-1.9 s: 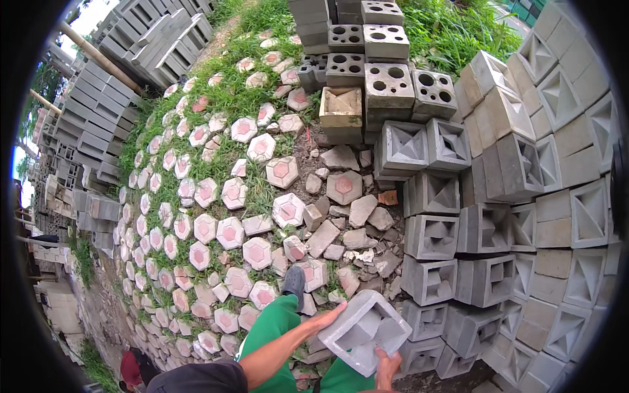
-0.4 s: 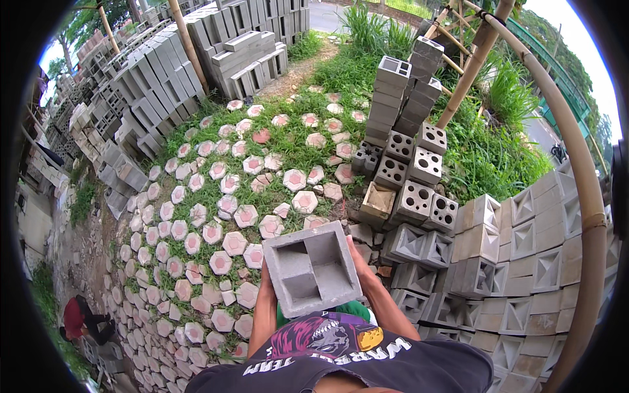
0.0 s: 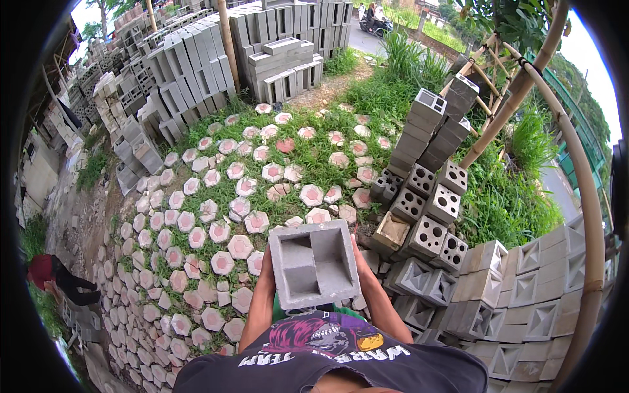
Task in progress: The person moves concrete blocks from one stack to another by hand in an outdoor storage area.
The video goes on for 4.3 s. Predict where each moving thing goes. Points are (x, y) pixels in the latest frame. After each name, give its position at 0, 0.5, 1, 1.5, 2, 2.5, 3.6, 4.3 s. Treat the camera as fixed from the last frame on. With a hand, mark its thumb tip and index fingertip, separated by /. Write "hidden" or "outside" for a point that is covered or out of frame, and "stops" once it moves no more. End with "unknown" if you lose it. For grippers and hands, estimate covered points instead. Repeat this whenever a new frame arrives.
light gray square concrete ventilation block: (313, 263) (279, 210) (262, 195) (276, 161) (274, 157) (239, 140) (187, 118) (150, 135)
right hand: (353, 236)/(334, 242) (314, 192)/(301, 196) (293, 170)/(284, 179) (299, 135)/(289, 150) (291, 130)/(284, 145) (251, 116)/(247, 129) (191, 100)/(190, 115) (156, 116)/(157, 129)

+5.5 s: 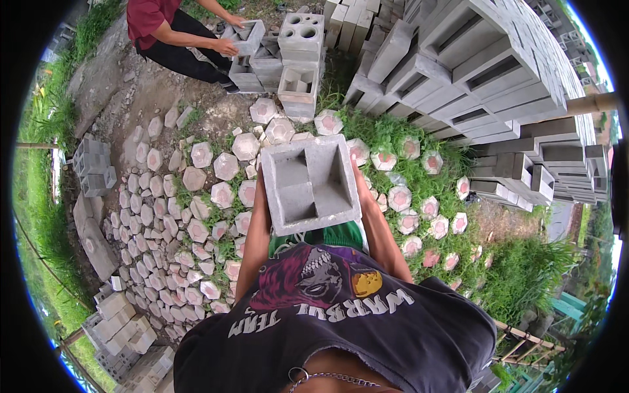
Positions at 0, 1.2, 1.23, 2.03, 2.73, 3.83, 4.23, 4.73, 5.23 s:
light gray square concrete ventilation block: (311, 184) (281, 31) (279, 29) (292, 67) (298, 49) stops
right hand: (354, 155)/(333, 160) (328, 58)/(317, 69) (326, 58)/(314, 70) (310, 91)/(315, 91) (314, 74)/(322, 74) (295, 83)/(305, 91) (297, 86)/(299, 92) (289, 136)/(290, 140) (309, 199)/(307, 202)

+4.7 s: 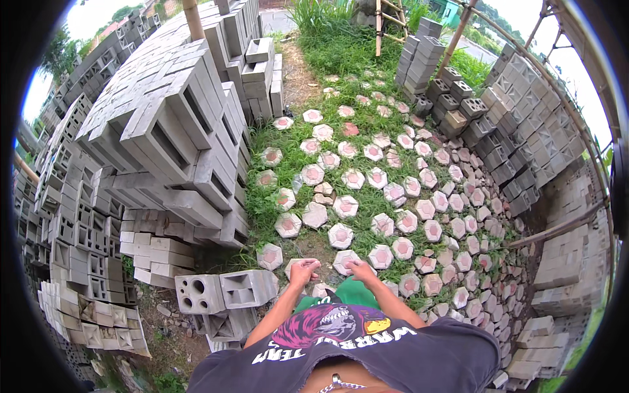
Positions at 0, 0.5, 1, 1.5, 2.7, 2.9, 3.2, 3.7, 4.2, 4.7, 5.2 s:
left hand: (318, 263)/(316, 262) (366, 221)/(357, 223) (393, 192)/(384, 197) (404, 133)/(397, 140) (446, 141)/(445, 138) (457, 139)/(457, 138) (471, 133)/(470, 134) (481, 115)/(479, 118) (489, 121)/(487, 123) (505, 121)/(503, 123) (511, 115)/(510, 118)
right hand: (346, 265)/(346, 265) (391, 225)/(394, 226) (406, 205)/(406, 213) (425, 169)/(418, 173) (461, 151)/(457, 155) (465, 150)/(462, 153) (473, 147)/(469, 149) (486, 131)/(481, 132) (496, 133)/(492, 134) (510, 132)/(506, 133) (516, 135)/(514, 136)

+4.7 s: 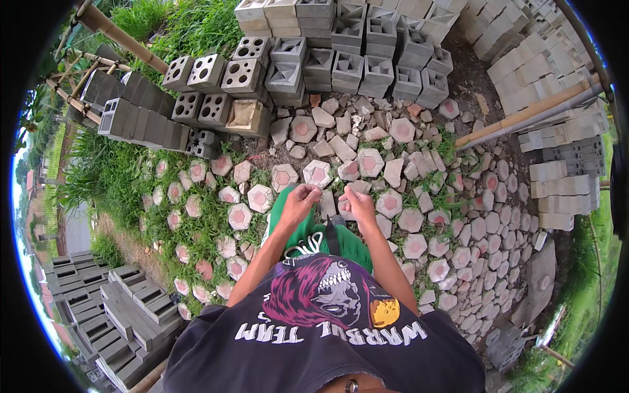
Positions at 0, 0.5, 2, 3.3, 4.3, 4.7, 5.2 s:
weathered gray square concrete ventilation block: (316, 7) (316, 7) (316, 7) outside (351, 50) (362, 79) (330, 112)
left hand: (319, 189)/(319, 191) (322, 109)/(324, 114) (327, 22)/(328, 31) (330, 4)/(317, 16) (370, 72)/(368, 81) (367, 115)/(381, 117) (332, 133)/(336, 120)
right hand: (349, 188)/(343, 199) (368, 146)/(363, 157) (353, 10)/(356, 17) (350, 4)/(351, 0) (376, 52)/(369, 43) (383, 67)/(371, 60) (342, 84)/(319, 82)

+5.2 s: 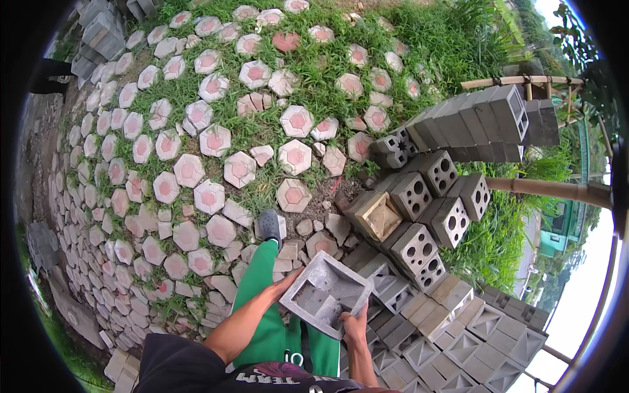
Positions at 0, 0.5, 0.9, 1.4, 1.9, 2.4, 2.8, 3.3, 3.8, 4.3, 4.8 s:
weathered gray square concrete ventilation block: (326, 294) (262, 223) (206, 110) (163, 42) (123, 2) (86, 16) hidden hidden hidden hidden hidden
left hand: (305, 268)/(314, 276) (196, 212)/(239, 199) (146, 156)/(180, 128) (120, 100)/(147, 77) (103, 49)/(127, 39) (70, 60)/(86, 46) unknown
right hand: (343, 316)/(361, 294) (361, 191)/(323, 187) (273, 62)/(259, 78) (208, 8)/(206, 29) outside outside/(114, 4) unknown

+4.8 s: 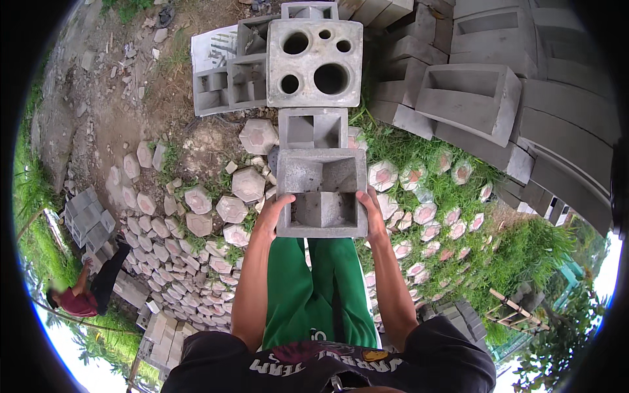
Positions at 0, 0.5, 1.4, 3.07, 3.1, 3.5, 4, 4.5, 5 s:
weathered gray square concrete ventilation block: (321, 193) (314, 169) (315, 168) (334, 136) (334, 136) (334, 136) (334, 136) hidden hidden
left hand: (291, 199)/(291, 196) (288, 189)/(287, 183) (289, 196)/(279, 173) (266, 152)/(256, 155) (264, 152)/(255, 154) (311, 172)/(305, 163) (418, 280)/(410, 277) (415, 309)/(411, 301) (435, 306)/(434, 298)
right hand: (360, 194)/(359, 184) (357, 182)/(354, 170) (356, 185)/(359, 169) (330, 231)/(334, 224) (330, 240)/(333, 235) (332, 294)/(327, 294) (387, 314)/(378, 308) (396, 307)/(394, 302) (410, 323)/(409, 318)

